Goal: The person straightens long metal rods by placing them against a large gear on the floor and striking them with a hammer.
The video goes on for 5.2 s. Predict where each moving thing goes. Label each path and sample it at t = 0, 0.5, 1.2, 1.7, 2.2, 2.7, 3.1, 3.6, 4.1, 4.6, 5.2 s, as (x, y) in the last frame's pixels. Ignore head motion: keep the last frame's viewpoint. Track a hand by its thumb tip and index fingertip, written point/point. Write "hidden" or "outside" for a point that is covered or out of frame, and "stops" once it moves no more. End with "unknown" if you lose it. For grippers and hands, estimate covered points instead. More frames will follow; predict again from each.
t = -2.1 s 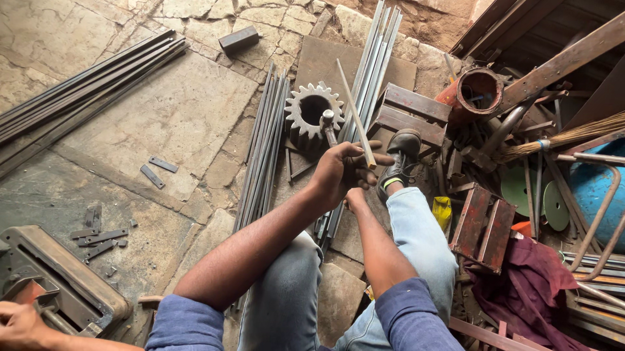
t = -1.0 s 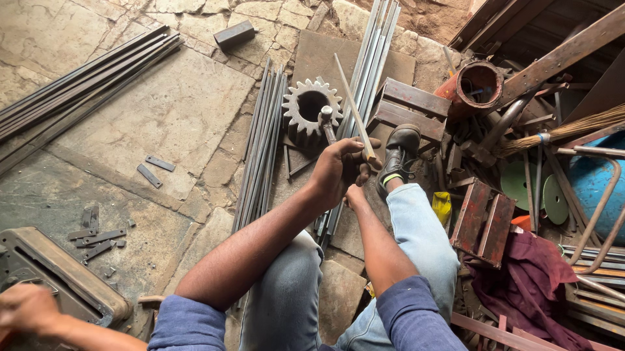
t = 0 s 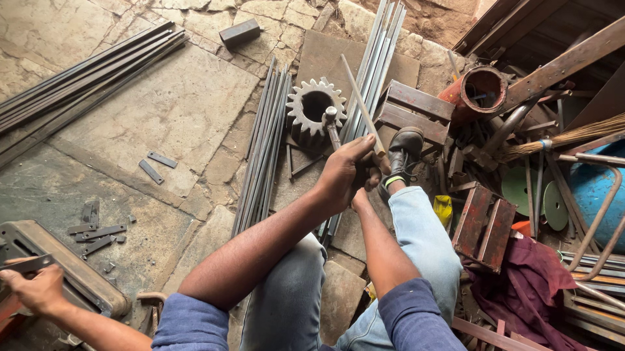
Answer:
hammer: (334, 136) (336, 139) (337, 143) (336, 148) (340, 148) (341, 154) (349, 157) (372, 122) (353, 152) (345, 143) (343, 147)
long thin metal rod: (360, 102) (366, 107) (365, 106) (357, 107) (359, 105) (319, 142) (312, 159) (311, 167) (310, 158) (349, 120) (359, 99)
left hand: (369, 137)/(378, 150) (377, 148)/(395, 152) (375, 133)/(393, 165) (367, 130)/(388, 153) (373, 127)/(394, 155) (310, 185)/(314, 194) (283, 243)/(278, 243) (269, 263)/(264, 265) (273, 244)/(270, 247) (346, 132)/(360, 142) (362, 119)/(374, 131)
right hand: (347, 172)/(343, 178) (354, 172)/(344, 175) (358, 175)/(349, 181) (360, 183)/(354, 191) (357, 184)/(352, 195) (350, 182)/(349, 203) (360, 182)/(351, 201) (371, 158)/(363, 173) (356, 177)/(359, 196) (355, 194)/(356, 198) (352, 196)/(354, 194)

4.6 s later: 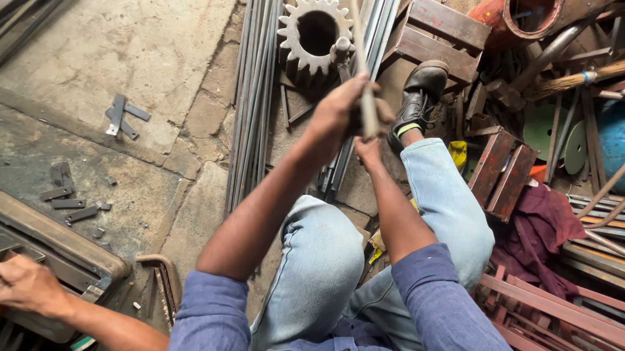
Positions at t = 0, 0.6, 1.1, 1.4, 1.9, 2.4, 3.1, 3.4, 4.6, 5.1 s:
hammer: (345, 70) (342, 76) (343, 67) (355, 88) (363, 62) (355, 88) stops
long thin metal rod: (361, 59) (385, 36) (350, 72) (320, 65) (331, 53) (293, 55) (211, 85) (182, 44) (200, 41) (200, 41)
long thin metal rod: hidden hidden hidden hidden hidden hidden hidden hidden (240, 74) (316, 36)
left hand: (357, 77)/(374, 91) (387, 70)/(403, 88) (342, 100)/(361, 111) (305, 148)/(310, 157) (311, 130)/(313, 138) (284, 140)/(281, 145) (236, 196)/(238, 202) (214, 130)/(216, 139) (227, 169)/(227, 172) (300, 105)/(303, 103)
right hand: (355, 134)/(356, 137) (352, 137)/(354, 133) (362, 137)/(358, 144) (363, 121)/(356, 144) (365, 102)/(366, 117) (359, 123)/(363, 140) (361, 121)/(363, 144) stops

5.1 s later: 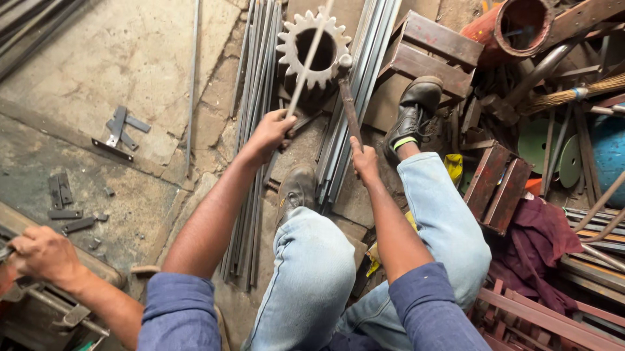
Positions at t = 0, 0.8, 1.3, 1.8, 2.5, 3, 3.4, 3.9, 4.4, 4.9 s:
hammer: (349, 104) (347, 65) (347, 66) (349, 103) (353, 105) (391, 59) (364, 70) (352, 90) (342, 114) (336, 72)
long thin metal rod: (311, 57) (383, 34) (383, 32) (325, 39) (342, 46) (331, 66) (324, 81) (309, 92) (307, 71) (384, 30)
left hand: (294, 122)/(298, 120) (376, 53)/(404, 65) (376, 51)/(407, 56) (295, 124)/(295, 128) (303, 112)/(301, 118) (285, 142)/(286, 146) (278, 157)/(278, 159) (264, 181)/(265, 183) (291, 124)/(293, 120) (376, 68)/(399, 61)
right hand: (353, 139)/(354, 161) (354, 145)/(353, 159) (357, 148)/(353, 158) (353, 134)/(354, 156) (360, 138)/(352, 160) (381, 115)/(370, 122) (368, 111)/(363, 131) (354, 124)/(361, 139) (349, 145)/(354, 161) (348, 145)/(351, 164)

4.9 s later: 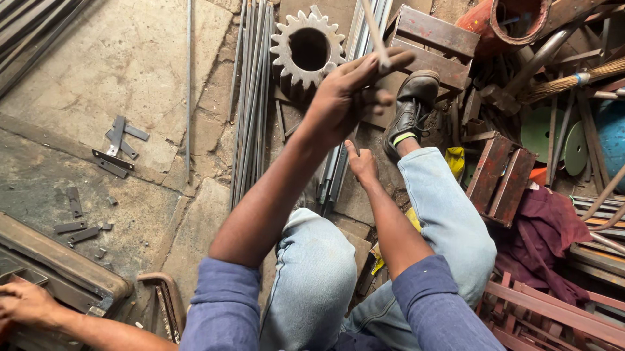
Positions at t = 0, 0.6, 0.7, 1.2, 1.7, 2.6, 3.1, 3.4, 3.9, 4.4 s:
hammer: (331, 70) (334, 91) (334, 91) (335, 73) (368, 76) (382, 49) (340, 97) (337, 104) (330, 68) (352, 135)
long thin metal rod: (372, 24) (391, 14) (388, 13) (374, 23) (322, 81) (331, 44) (320, 37) (320, 37) outside (354, 34)
left hand: (366, 63)/(390, 55) (389, 33)/(412, 53) (386, 35)/(409, 52) (366, 47)/(395, 54) (300, 149)/(304, 163) (311, 95)/(313, 111) (293, 118)/(295, 129) (291, 126)/(296, 140) (384, 28)/(404, 48) (350, 66)/(358, 83)
right hand: (348, 143)/(351, 161) (351, 145)/(352, 164) (351, 145)/(351, 164) (351, 144)/(351, 164) (372, 119)/(361, 142) (371, 100)/(365, 114) (352, 130)/(355, 148) (349, 139)/(349, 159) (348, 140)/(347, 163) (359, 141)/(351, 163)

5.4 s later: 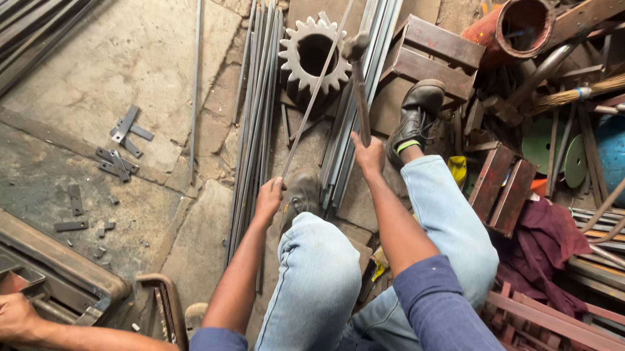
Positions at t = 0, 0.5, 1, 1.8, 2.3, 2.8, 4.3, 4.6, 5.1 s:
hammer: (360, 96) (365, 146) (354, 80) (374, 101) (351, 84) (344, 98) (352, 104) (399, 38) (363, 39)
long thin metal rod: (318, 88) (355, 85) (392, 65) (326, 78) (314, 94) (273, 62) (300, 80) (279, 122) (262, 141)
left hand: (280, 179)/(283, 189) (349, 135)/(363, 146) (390, 85)/(415, 99) (297, 147)/(292, 148) (276, 191)/(272, 192) (270, 131)/(277, 145) (252, 186)/(250, 182) (233, 219)/(227, 215) (212, 233)/(207, 235)
right hand: (352, 138)/(360, 148) (354, 158)/(363, 157) (354, 157)/(363, 163) (375, 137)/(369, 158) (365, 118)/(367, 133) (357, 133)/(363, 148) (362, 132)/(358, 157) (398, 93)/(381, 115) (368, 67)/(369, 90)

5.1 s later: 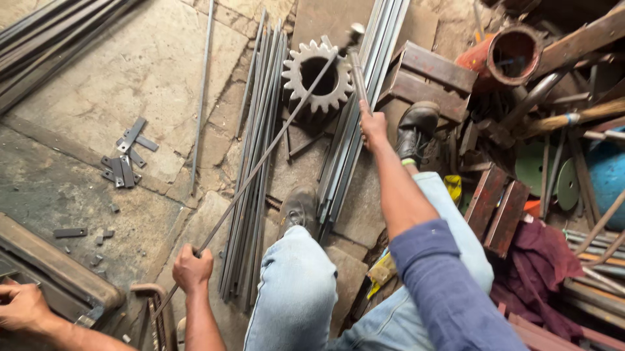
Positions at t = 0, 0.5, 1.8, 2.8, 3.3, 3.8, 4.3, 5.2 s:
hammer: (358, 76) (412, 18) (346, 122) (339, 115) (339, 121) (361, 140) (383, 94) (350, 137)
long thin metal rod: (259, 164) (259, 164) (280, 136) (409, 58) (410, 56) (359, 76) (334, 87) (355, 82)
left hand: (203, 252)/(198, 255) (213, 235)/(202, 242) (244, 202)/(236, 210) (402, 75)/(427, 83) (405, 64)/(422, 98) (347, 107)/(358, 121) (313, 144)/(314, 154) (342, 131)/(351, 144)
right hand: (363, 101)/(363, 122) (401, 51)/(391, 77) (348, 167)/(357, 163) (343, 174)/(345, 172) (341, 177)/(339, 176) (349, 176)/(355, 184) (372, 148)/(367, 154) (353, 165)/(352, 175)

